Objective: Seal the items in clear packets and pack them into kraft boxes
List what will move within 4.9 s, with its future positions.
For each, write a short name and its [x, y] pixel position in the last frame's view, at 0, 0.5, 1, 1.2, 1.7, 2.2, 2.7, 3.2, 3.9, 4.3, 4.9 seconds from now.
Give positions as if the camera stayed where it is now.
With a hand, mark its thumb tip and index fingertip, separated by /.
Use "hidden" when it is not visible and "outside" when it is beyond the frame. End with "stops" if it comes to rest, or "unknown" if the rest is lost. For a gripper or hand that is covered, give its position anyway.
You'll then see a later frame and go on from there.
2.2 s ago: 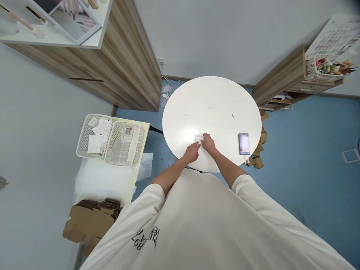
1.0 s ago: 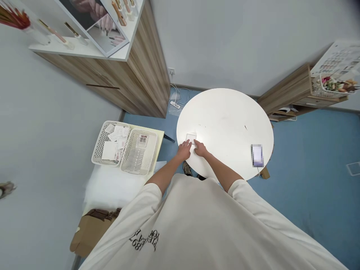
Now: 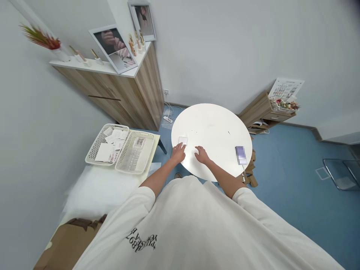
kraft cardboard mailer box: [66, 245] [66, 245] [66, 245] [66, 245] [66, 245] [87, 248] [85, 249] [63, 263] [74, 229] [158, 176] [210, 164]
left hand: [184, 153]/[186, 146] [188, 181]/[187, 171] [163, 215]/[159, 203] [144, 234]/[138, 223] outside outside outside outside outside [160, 223]/[164, 205] [205, 183]/[210, 175]
right hand: [196, 154]/[196, 147] [197, 175]/[194, 168] [173, 200]/[168, 192] [154, 215]/[148, 208] [110, 257]/[102, 254] [106, 251]/[110, 247] [106, 253]/[106, 246] [92, 266]/[92, 256] [103, 238]/[94, 228] [182, 189]/[174, 180] [224, 177]/[220, 169]

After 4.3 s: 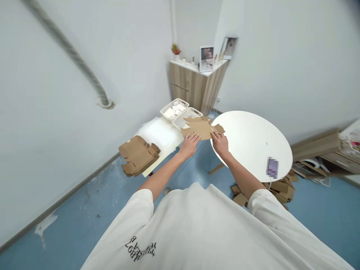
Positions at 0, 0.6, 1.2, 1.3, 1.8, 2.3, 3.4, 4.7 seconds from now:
kraft cardboard mailer box: [201, 128] [240, 145] [240, 138] stops
left hand: [195, 145]/[202, 137] [230, 152]/[236, 150] [230, 143]/[233, 143] [230, 143]/[232, 144] [230, 145]/[231, 144] [235, 145]/[237, 144] [236, 145]/[239, 143] [230, 141]/[231, 136]
right hand: [214, 140]/[211, 132] [248, 159]/[246, 153] [243, 152]/[241, 150] [243, 152]/[241, 151] [243, 152]/[240, 152] [244, 149]/[242, 149] [253, 141]/[251, 141] [241, 149]/[245, 142]

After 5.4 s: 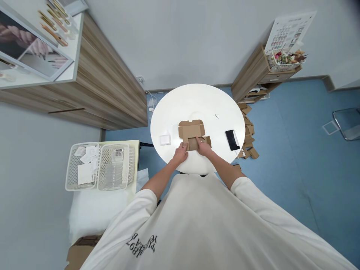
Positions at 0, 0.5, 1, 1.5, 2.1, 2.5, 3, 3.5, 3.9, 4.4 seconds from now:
left hand: [187, 152]/[187, 144] [185, 151]/[185, 149] [186, 150]/[189, 139] [187, 151]/[190, 139] [187, 151]/[190, 139] [187, 151]/[189, 140] [186, 151]/[189, 139] [187, 151]/[189, 140] [180, 145]/[179, 138] [167, 141]/[161, 139]
right hand: [198, 149]/[197, 137] [198, 150]/[197, 137] [198, 150]/[198, 137] [207, 148]/[209, 139] [204, 146]/[203, 135] [200, 148]/[200, 145] [200, 150]/[201, 147] [201, 150]/[198, 140] stops

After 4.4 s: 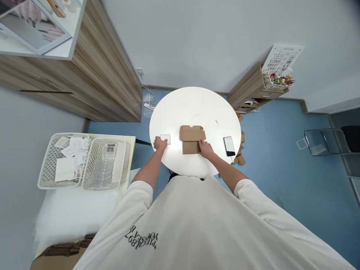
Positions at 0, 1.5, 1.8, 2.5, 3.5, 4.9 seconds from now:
small white item in clear packet: [165, 140] [194, 147] [194, 147] hidden hidden hidden
kraft cardboard mailer box: [191, 140] [200, 140] [201, 141] [199, 147] [199, 144] [197, 144]
left hand: [167, 141]/[161, 139] [183, 138]/[180, 135] [185, 136]/[185, 134] [186, 147]/[186, 145] [186, 143]/[185, 137] [185, 151]/[187, 140]
right hand: [201, 153]/[198, 141] [205, 142]/[208, 135] [206, 136]/[204, 136] [203, 146]/[200, 146] [205, 146]/[204, 140] [200, 152]/[204, 141]

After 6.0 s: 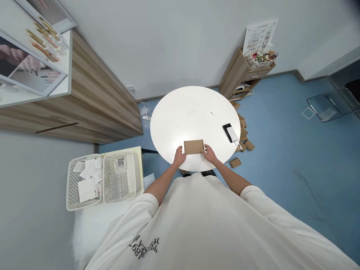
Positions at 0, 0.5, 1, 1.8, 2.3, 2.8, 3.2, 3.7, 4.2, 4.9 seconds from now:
kraft cardboard mailer box: [194, 147] [206, 139] [246, 131] [266, 126] [257, 136] stops
left hand: [185, 153]/[182, 146] [202, 146]/[199, 142] [239, 139]/[236, 126] [258, 130]/[256, 119] [254, 129]/[254, 119] [233, 134]/[232, 124] [213, 144]/[210, 134] [189, 162]/[185, 153] [178, 176]/[170, 169] [166, 195]/[158, 190]
right hand: [202, 150]/[204, 145] [216, 144]/[216, 138] [251, 138]/[254, 132] [272, 132]/[275, 128] [267, 133]/[266, 130] [252, 133]/[249, 129] [232, 138]/[229, 134] [206, 156]/[203, 151] [192, 162]/[187, 158] [174, 176]/[169, 174]

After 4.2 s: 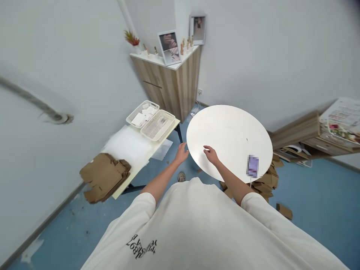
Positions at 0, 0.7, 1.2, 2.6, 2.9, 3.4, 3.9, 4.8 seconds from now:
small clear plastic case: hidden hidden hidden [159, 120] [161, 116] [197, 135] [218, 151] [219, 150]
left hand: [189, 151]/[187, 143] [173, 154]/[171, 148] [158, 133]/[159, 127] [155, 129]/[158, 122] [156, 125]/[159, 119] [187, 135]/[191, 131] [209, 152]/[210, 150] [214, 155]/[215, 151]
right hand: [205, 150]/[204, 147] [187, 148]/[185, 145] [169, 128]/[168, 127] [160, 120]/[161, 120] [164, 116]/[165, 116] [202, 136]/[203, 136] [224, 154]/[223, 154] [222, 158]/[221, 154]

